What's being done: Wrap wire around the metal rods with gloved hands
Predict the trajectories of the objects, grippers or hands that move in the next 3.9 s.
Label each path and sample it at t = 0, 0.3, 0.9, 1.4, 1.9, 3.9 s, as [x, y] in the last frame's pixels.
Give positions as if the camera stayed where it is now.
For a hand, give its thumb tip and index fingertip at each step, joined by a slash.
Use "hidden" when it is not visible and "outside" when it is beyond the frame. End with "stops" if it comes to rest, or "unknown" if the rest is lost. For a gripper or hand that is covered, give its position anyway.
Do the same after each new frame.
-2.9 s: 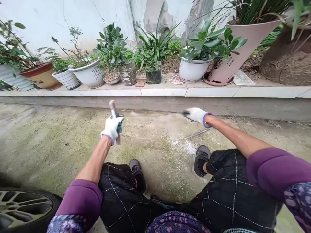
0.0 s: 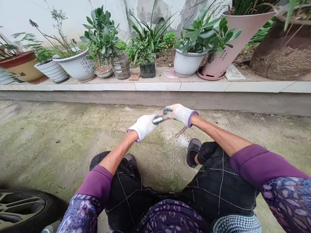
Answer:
rod with thick silver wire coil: [154, 122] [148, 116] [147, 119] [150, 125] [151, 115] [154, 120]
brown rod with thin wire wrap: [182, 131] [177, 134] [168, 140] [165, 143] [163, 144] hidden
left hand: [157, 124]/[159, 122] [149, 116]/[150, 117] [148, 120]/[148, 119] [151, 124]/[153, 124] [160, 118]/[158, 113] [164, 124]/[163, 123]
right hand: [166, 114]/[165, 117] [159, 126]/[158, 129] [159, 120]/[159, 123] [167, 114]/[166, 116] [163, 117]/[161, 121] unknown

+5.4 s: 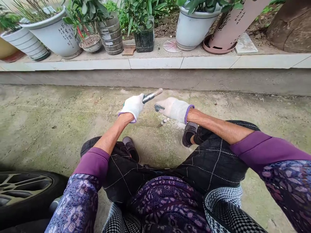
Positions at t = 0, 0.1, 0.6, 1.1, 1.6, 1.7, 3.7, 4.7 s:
rod with thick silver wire coil: [143, 100] [142, 102] [152, 115] [143, 100] [148, 112] [149, 111] [127, 95] [147, 112]
brown rod with thin wire wrap: [164, 122] [160, 126] [159, 127] [159, 128] [179, 111] [178, 112] [187, 113] [175, 113]
left hand: [143, 101]/[142, 100] [141, 103]/[141, 102] [150, 116]/[154, 114] [147, 101]/[147, 100] [147, 113]/[149, 112] [149, 113]/[151, 112] [138, 94]/[136, 93] [146, 114]/[147, 113]
right hand: [159, 111]/[158, 114] [161, 112]/[160, 114] [169, 96]/[168, 98] [157, 112]/[156, 116] [166, 101]/[164, 103] [167, 99]/[164, 102] [172, 93]/[168, 89] [162, 102]/[162, 104]

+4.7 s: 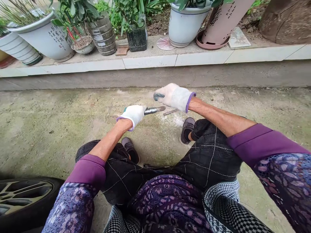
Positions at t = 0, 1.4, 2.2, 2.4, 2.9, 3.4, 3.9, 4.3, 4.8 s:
rod with thick silver wire coil: [143, 112] [137, 98] [146, 105] [142, 101] [147, 114] [141, 102] [146, 109] [144, 99] [144, 109]
brown rod with thin wire wrap: [171, 112] [168, 114] [165, 119] [166, 121] [169, 123] [165, 124] [159, 125] [161, 121] [159, 125]
left hand: [142, 114]/[143, 113] [142, 103]/[143, 100] [150, 110]/[152, 106] [146, 106]/[146, 105] [146, 115]/[149, 113] [142, 105]/[142, 102] [146, 112]/[148, 112] [148, 108]/[148, 104] [143, 110]/[145, 109]
right hand: [157, 101]/[158, 104] [154, 108]/[152, 112] [158, 102]/[158, 104] [154, 106]/[155, 109] [161, 100]/[160, 103] [154, 107]/[154, 111] [159, 102]/[157, 106] [151, 102]/[154, 104] [157, 104]/[158, 107]

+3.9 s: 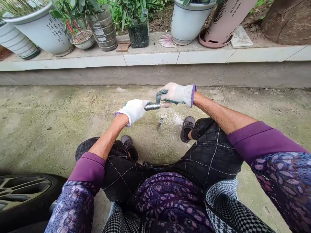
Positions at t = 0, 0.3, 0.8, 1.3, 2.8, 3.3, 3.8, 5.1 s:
rod with thick silver wire coil: [147, 107] [145, 97] [145, 106] [145, 96] [144, 106] [143, 101] [141, 94] [130, 118]
brown rod with thin wire wrap: [160, 123] [162, 118] [160, 123] [162, 116] [164, 126] [156, 107] [145, 117] [181, 150]
left hand: [147, 110]/[148, 109] [149, 105]/[149, 101] [144, 108]/[146, 106] [148, 104]/[149, 100] [144, 108]/[144, 107] unknown
right hand: [160, 100]/[159, 103] [153, 99]/[155, 102] [158, 101]/[159, 105] [152, 98]/[154, 101] [159, 104]/[161, 107] [155, 97]/[152, 93] [148, 122]/[145, 114] [168, 144]/[173, 138]

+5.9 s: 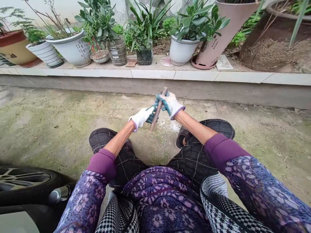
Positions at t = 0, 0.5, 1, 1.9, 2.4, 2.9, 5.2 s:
rod with thick silver wire coil: [148, 104] [156, 103] stops
brown rod with thin wire wrap: [158, 109] [147, 98] [147, 100] [146, 104] [145, 111] [147, 100] [143, 103]
left hand: [155, 106]/[157, 111] [152, 95]/[152, 99] [154, 100]/[153, 103] [152, 107]/[151, 107] [147, 115]/[146, 114] [152, 104]/[151, 104] [150, 105]/[149, 105]
right hand: [153, 96]/[160, 95] [148, 84]/[153, 89] [155, 102]/[155, 104] [157, 102]/[156, 104] [158, 109]/[160, 111] [158, 101]/[157, 103] unknown

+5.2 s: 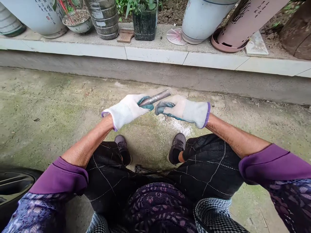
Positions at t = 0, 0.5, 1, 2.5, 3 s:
brown rod with thin wire wrap: [141, 104] [139, 112] hidden [140, 101] [142, 115]
left hand: [151, 109]/[149, 107] [149, 117]/[147, 113] unknown

